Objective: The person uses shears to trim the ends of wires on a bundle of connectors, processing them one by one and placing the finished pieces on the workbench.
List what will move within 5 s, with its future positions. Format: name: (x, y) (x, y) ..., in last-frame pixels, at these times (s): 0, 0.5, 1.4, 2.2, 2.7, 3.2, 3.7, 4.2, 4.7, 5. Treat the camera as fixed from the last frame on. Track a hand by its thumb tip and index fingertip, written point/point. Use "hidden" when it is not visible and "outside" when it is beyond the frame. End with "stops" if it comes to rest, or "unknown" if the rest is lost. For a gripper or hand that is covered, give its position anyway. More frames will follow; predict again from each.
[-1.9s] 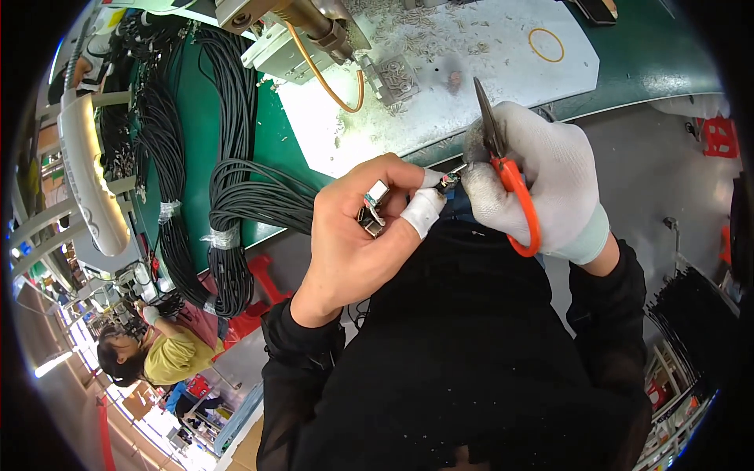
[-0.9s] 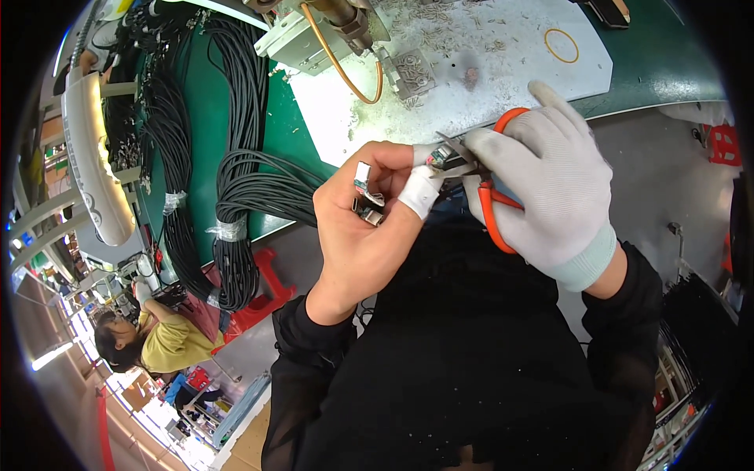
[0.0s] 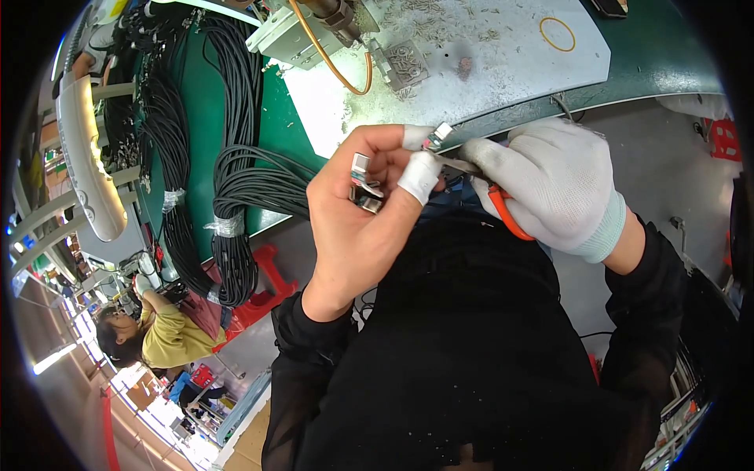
orange-handled shears: (494, 188) (486, 176) (427, 51) (424, 52) (425, 54) (474, 77) (484, 147) (471, 201) (458, 176) (471, 157)
taped bundle of black cables with metal connectors: (269, 184) (270, 188) (277, 176) (278, 166) (277, 165) (265, 175) stops
left hand: (428, 162)/(427, 143) (433, 172)/(429, 155) (359, 78)/(358, 72) (363, 86)/(368, 96) (364, 80)/(369, 87) (367, 130)/(368, 120) (429, 172)/(406, 157) (418, 156)/(396, 142) (422, 145)/(407, 140) (399, 132)/(390, 130)
right hand: (497, 181)/(482, 155) (497, 167)/(481, 133) (385, 48)/(406, 71) (386, 61)/(402, 71) (385, 56)/(403, 75) (450, 76)/(465, 73) (457, 169)/(455, 173) (454, 196)/(464, 176) (457, 158)/(456, 141) (442, 151)/(449, 164)

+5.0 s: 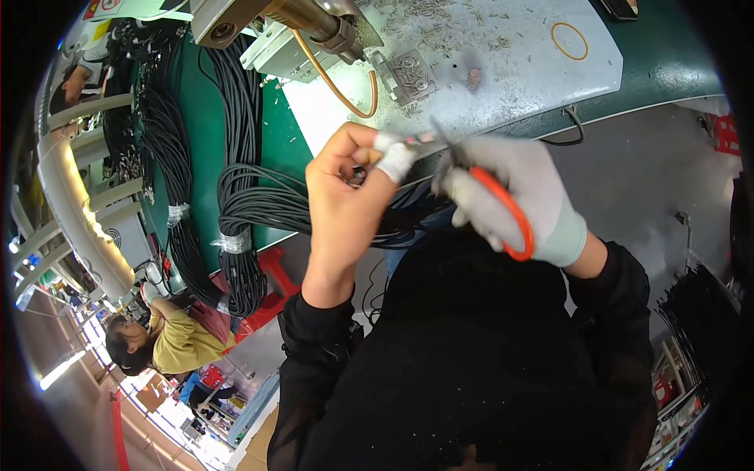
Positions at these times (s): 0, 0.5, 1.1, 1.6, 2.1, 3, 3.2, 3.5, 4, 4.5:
orange-handled shears: (483, 180) (437, 62) (430, 68) (433, 80) (442, 222) (471, 221) (473, 218) (482, 230) (475, 212) (455, 98)
left hand: (408, 153)/(398, 150) (364, 94)/(365, 87) (363, 99)/(356, 80) (357, 120)/(366, 109) (448, 247)/(439, 151) (425, 197)/(402, 189) (437, 193)/(417, 185) (440, 203)/(426, 186) (436, 180)/(419, 167) (358, 103)/(358, 96)
right hand: (453, 176)/(460, 187) (393, 75)/(418, 84) (395, 71)/(413, 90) (405, 86)/(421, 100) (436, 219)/(434, 189) (472, 193)/(469, 175) (474, 209)/(469, 183) (458, 233)/(468, 208) (462, 205)/(469, 185) (423, 89)/(441, 105)

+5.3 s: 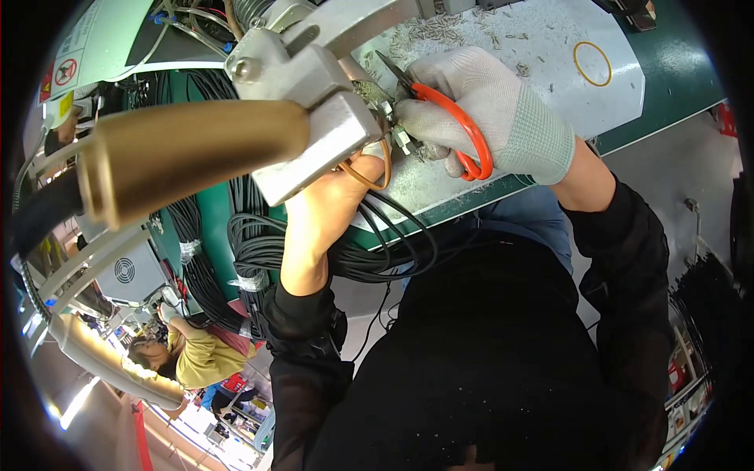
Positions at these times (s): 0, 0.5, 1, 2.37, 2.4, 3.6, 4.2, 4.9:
orange-handled shears: (441, 106) (441, 110) (458, 275) (488, 297) (488, 296) (471, 261) (471, 254) (442, 109)
taped bundle of black cables with metal connectors: (295, 248) (292, 258) (288, 272) (295, 303) (295, 302) (288, 282) (290, 278) (298, 258)
left hand: (364, 146)/(366, 137) (359, 139)/(359, 126) (444, 247)/(426, 189) (440, 268)/(425, 273) (438, 269)/(426, 275) (428, 239)/(415, 222) (426, 229)/(413, 217) (363, 138)/(361, 120)
right hand: (402, 119)/(420, 129) (401, 123)/(421, 128) (443, 272)/(452, 239) (468, 299)/(481, 283) (466, 305)/(482, 287) (467, 254)/(463, 230) (475, 240)/(474, 217) (401, 120)/(428, 134)

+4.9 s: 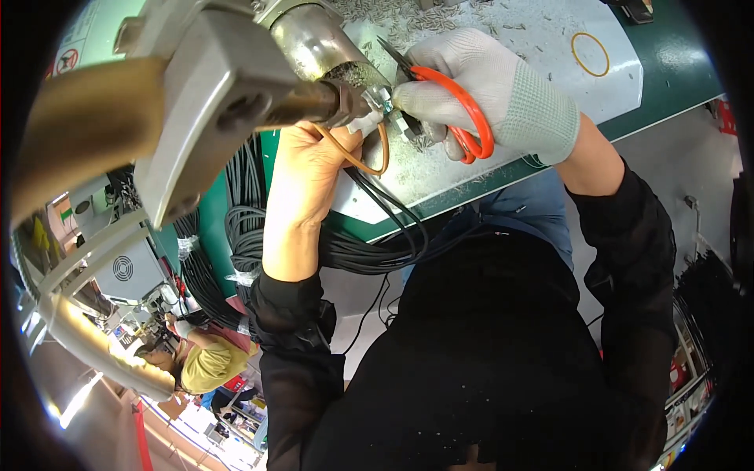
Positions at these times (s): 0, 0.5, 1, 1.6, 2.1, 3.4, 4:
orange-handled shears: (442, 88) (446, 84) (447, 84) (443, 84) (493, 242) (516, 285) (503, 237)
taped bundle of black cables with metal connectors: (295, 245) (298, 239) (295, 243) (288, 250) (286, 261) (303, 272) (293, 287)
left hand: (361, 121)/(359, 103) (378, 132)/(367, 116) (382, 126)/(360, 131) (368, 125)/(355, 115) (430, 232)/(432, 200) (447, 309)/(471, 320) (438, 220)/(426, 212)
right hand: (400, 99)/(428, 115) (398, 93)/(431, 111) (398, 98)/(427, 114) (405, 105)/(420, 115) (464, 257)/(474, 230) (489, 304)/(505, 316) (498, 209)/(498, 185)

